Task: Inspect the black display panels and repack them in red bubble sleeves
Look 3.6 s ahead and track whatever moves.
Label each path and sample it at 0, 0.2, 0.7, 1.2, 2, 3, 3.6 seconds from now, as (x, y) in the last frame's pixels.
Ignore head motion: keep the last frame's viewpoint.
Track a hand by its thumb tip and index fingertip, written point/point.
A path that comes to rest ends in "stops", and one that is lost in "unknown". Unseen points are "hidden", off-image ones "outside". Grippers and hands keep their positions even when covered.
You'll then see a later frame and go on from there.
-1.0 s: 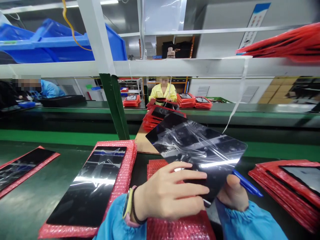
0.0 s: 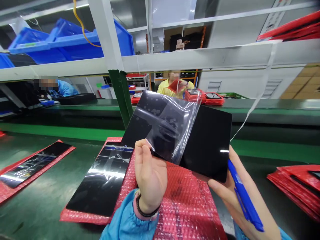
black display panel with clear film: (180, 137) (180, 134) (173, 134) (176, 136) (179, 150) (182, 169) (189, 172)
blue pen: (241, 188) (236, 187) (226, 184) (227, 185) (260, 198) (252, 181) (252, 191)
left hand: (145, 144)/(149, 144) (147, 147)/(150, 146) (141, 133)/(143, 132) (147, 131)/(147, 131) unknown

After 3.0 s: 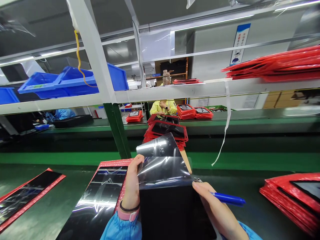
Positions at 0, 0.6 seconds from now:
blue pen: (226, 198) (223, 208)
left hand: (143, 158)/(139, 165) (140, 162)/(148, 169)
right hand: (193, 181)/(190, 190) (190, 187)/(185, 179)

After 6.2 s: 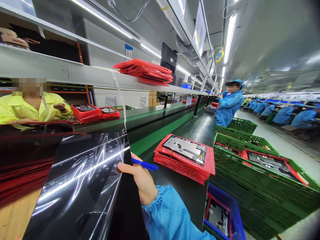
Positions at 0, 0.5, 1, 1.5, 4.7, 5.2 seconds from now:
black display panel with clear film: (87, 190) (101, 186) (92, 220) outside (120, 208) (105, 224)
blue pen: (144, 164) (159, 160) (147, 175) (128, 211) (138, 168) (138, 164)
right hand: (118, 166)/(121, 157) (135, 152)/(138, 143) (110, 180)/(113, 159) (80, 232)/(86, 189) (119, 165)/(131, 162) (119, 166)/(129, 157)

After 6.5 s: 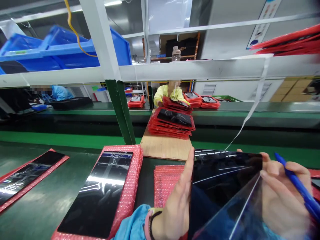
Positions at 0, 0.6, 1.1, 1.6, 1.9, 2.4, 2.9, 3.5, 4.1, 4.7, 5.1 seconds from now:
black display panel with clear film: (227, 200) (217, 211) (186, 231) (185, 227) (180, 224) (153, 217) (99, 188) (94, 192) stops
black display panel with clear film: hidden hidden hidden hidden hidden outside outside outside outside (213, 238) hidden
blue pen: (299, 187) (284, 197) (218, 175) (228, 193) (211, 227) (231, 219) (225, 220) outside (240, 239) outside outside
red bubble sleeve: (167, 185) (167, 185) (167, 185) (167, 185) (190, 225) (151, 223) (108, 190) (104, 192) stops
left hand: (181, 172)/(192, 153) (198, 190)/(178, 153) (166, 190)/(160, 176) (158, 216)/(155, 202) (163, 218)/(157, 207) (142, 191)/(142, 173) (92, 173)/(91, 164) (161, 232)/(162, 212) (161, 218)/(160, 209) (181, 197)/(176, 176) (182, 162)/(176, 147)
right hand: (258, 174)/(287, 168) (247, 169)/(267, 162) (209, 168)/(206, 165) (210, 182)/(211, 173) (197, 220)/(192, 206) (214, 215)/(210, 204) (227, 209)/(208, 198) (203, 232)/outside (208, 224)/outside (239, 206)/(235, 220) (253, 185)/(227, 174)

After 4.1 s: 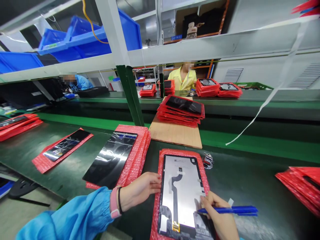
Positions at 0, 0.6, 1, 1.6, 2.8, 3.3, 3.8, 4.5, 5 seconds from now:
black display panel with clear film: (182, 195) (191, 186) (221, 159) (187, 135) (203, 137) (206, 120) (163, 111) (164, 105) (173, 117)
blue pen: (229, 211) (275, 219) outside (269, 173) (271, 184) (248, 177) (230, 171) (233, 177) (259, 187)
left hand: (160, 183)/(161, 178) (179, 170)/(177, 155) (180, 139)/(177, 128) (176, 130)/(174, 117) (207, 190)/(210, 187) (173, 127)/(173, 132) (143, 129)/(146, 129) (140, 121)/(142, 120) (141, 121)/(142, 121)
right hand: (201, 195)/(212, 213) (233, 184)/(227, 195) (245, 162)/(224, 155) (222, 149)/(220, 143) (240, 161)/(215, 148) unknown

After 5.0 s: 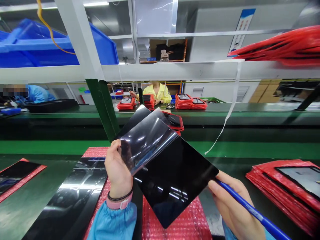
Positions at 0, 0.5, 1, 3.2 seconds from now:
black display panel with clear film: (165, 163) (163, 170) (171, 185) (205, 186)
blue pen: (253, 211) (269, 214) (235, 212) (254, 174)
right hand: (207, 177)/(195, 171) (212, 181)/(203, 180) (192, 184)/(183, 169) (220, 166)/(237, 167)

